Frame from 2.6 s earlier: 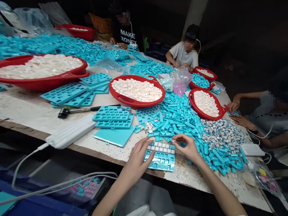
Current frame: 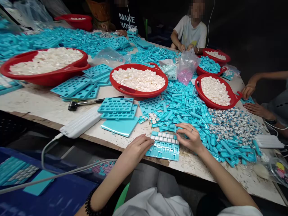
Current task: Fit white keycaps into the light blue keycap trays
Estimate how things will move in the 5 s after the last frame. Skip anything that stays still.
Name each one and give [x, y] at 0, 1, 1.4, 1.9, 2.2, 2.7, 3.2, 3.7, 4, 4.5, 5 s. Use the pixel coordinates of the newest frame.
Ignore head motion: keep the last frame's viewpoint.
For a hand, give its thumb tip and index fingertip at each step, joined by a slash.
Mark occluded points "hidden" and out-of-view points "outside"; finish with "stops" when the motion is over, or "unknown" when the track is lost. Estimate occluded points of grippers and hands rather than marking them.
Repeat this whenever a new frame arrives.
left hand: [152, 145]/[155, 143] [153, 144]/[154, 143] [152, 144]/[154, 142] [151, 143]/[153, 142] [150, 138]/[145, 147] [155, 141]/[146, 147] [156, 145]/[146, 147] [156, 145]/[148, 147] [155, 135]/[149, 145] [156, 144]/[148, 147] [157, 145]/[148, 144]
right hand: [177, 134]/[176, 134] [174, 138]/[172, 133] [174, 137]/[172, 134] [170, 139]/[166, 135] [155, 144]/[154, 141] [152, 145]/[152, 142] [153, 144]/[152, 144] [155, 144]/[152, 141] [156, 142]/[154, 139] [154, 144]/[152, 142] [153, 143]/[153, 143]

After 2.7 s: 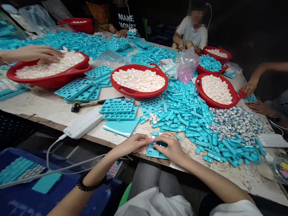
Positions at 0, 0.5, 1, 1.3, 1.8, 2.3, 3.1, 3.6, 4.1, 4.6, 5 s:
small white keycap: hidden hidden hidden hidden hidden hidden hidden hidden [225, 123] [163, 137] [158, 143]
left hand: [155, 141]/[147, 147] [156, 145]/[147, 148] [156, 145]/[149, 147] [155, 135]/[149, 145] [157, 144]/[149, 147] [157, 145]/[148, 144] [157, 145]/[148, 143] [158, 144]/[149, 143] [151, 131]/[150, 138] [147, 130]/[146, 138] [147, 130]/[147, 137]
right hand: [153, 145]/[152, 142] [154, 144]/[153, 144] [156, 144]/[153, 141] [156, 142]/[154, 139] [155, 144]/[153, 143] [154, 144]/[153, 144] [155, 145]/[152, 143] [225, 126]/[225, 125] [223, 123]/[225, 122] [163, 139]/[162, 136] [161, 146]/[157, 144]

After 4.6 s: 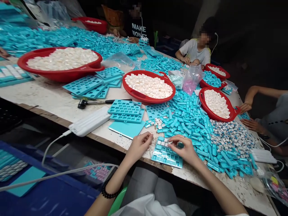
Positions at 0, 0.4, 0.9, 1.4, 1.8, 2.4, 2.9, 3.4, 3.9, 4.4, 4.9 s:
small white keycap: [169, 143] [164, 149] [163, 151] [163, 150] hidden hidden hidden hidden hidden hidden hidden
left hand: [154, 135]/[152, 143] [154, 135]/[153, 142] [155, 137]/[154, 143] [155, 137]/[154, 144] [155, 137]/[154, 143] [155, 137]/[154, 143] [152, 136]/[147, 144] [154, 130]/[154, 128] [162, 134]/[162, 131] [170, 146]/[166, 143] [164, 141]/[165, 139]
right hand: [170, 145]/[169, 143] [167, 152]/[163, 150] [166, 152]/[163, 150] [165, 151]/[163, 149] [168, 150]/[166, 151] [165, 149]/[163, 149] [165, 150]/[163, 150] [167, 149]/[161, 144] [169, 148]/[166, 143] [170, 149]/[170, 146] [167, 149]/[168, 148]

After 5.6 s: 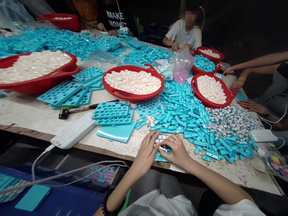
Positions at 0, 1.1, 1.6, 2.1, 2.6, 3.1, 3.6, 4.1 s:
left hand: [159, 142]/[162, 132] [160, 142]/[165, 131] [154, 141]/[157, 133] [157, 147]/[155, 134] [158, 138]/[160, 131] [158, 137]/[157, 128] [161, 142]/[159, 132] [161, 143]/[158, 135]
right hand: [160, 147]/[161, 147] [160, 147]/[161, 147] [161, 145]/[160, 144] [163, 143]/[162, 141] [163, 143]/[163, 140] [161, 143]/[161, 141] [162, 145]/[161, 141] [164, 149]/[162, 139]

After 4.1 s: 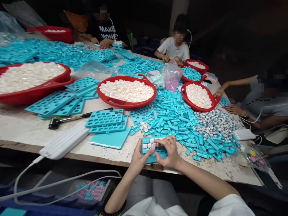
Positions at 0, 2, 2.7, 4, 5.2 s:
light blue keycap tray with white keys: [157, 150] [156, 143] stops
left hand: [155, 146]/[151, 139] [149, 134]/[148, 126] [149, 136]/[147, 129] [147, 138]/[145, 129] [152, 139]/[145, 128]
right hand: [157, 152]/[155, 142] [164, 137]/[160, 132] [155, 143]/[151, 140] [157, 142]/[151, 140] [150, 119]/[149, 121]

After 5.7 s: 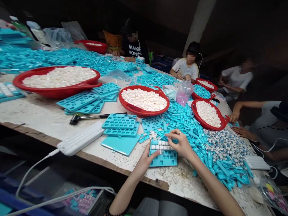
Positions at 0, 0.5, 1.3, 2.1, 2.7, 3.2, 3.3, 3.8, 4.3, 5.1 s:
small white keycap: hidden hidden hidden hidden hidden hidden hidden [208, 145] [199, 147] [165, 152]
left hand: [159, 148]/[154, 139] [160, 148]/[156, 139] [159, 148]/[155, 139] [165, 154]/[158, 142] [166, 154]/[158, 144] [167, 152]/[157, 141] [167, 153]/[158, 142] [166, 154]/[158, 142] [162, 150]/[156, 139] [161, 148]/[155, 139]
right hand: [169, 139]/[164, 134] [170, 150]/[166, 147] [167, 156]/[164, 153] [166, 157]/[164, 155] [167, 159]/[163, 155] [209, 138]/[207, 138] [211, 141]/[209, 141] [208, 145]/[206, 145] [198, 148]/[199, 146] [168, 154]/[164, 151]

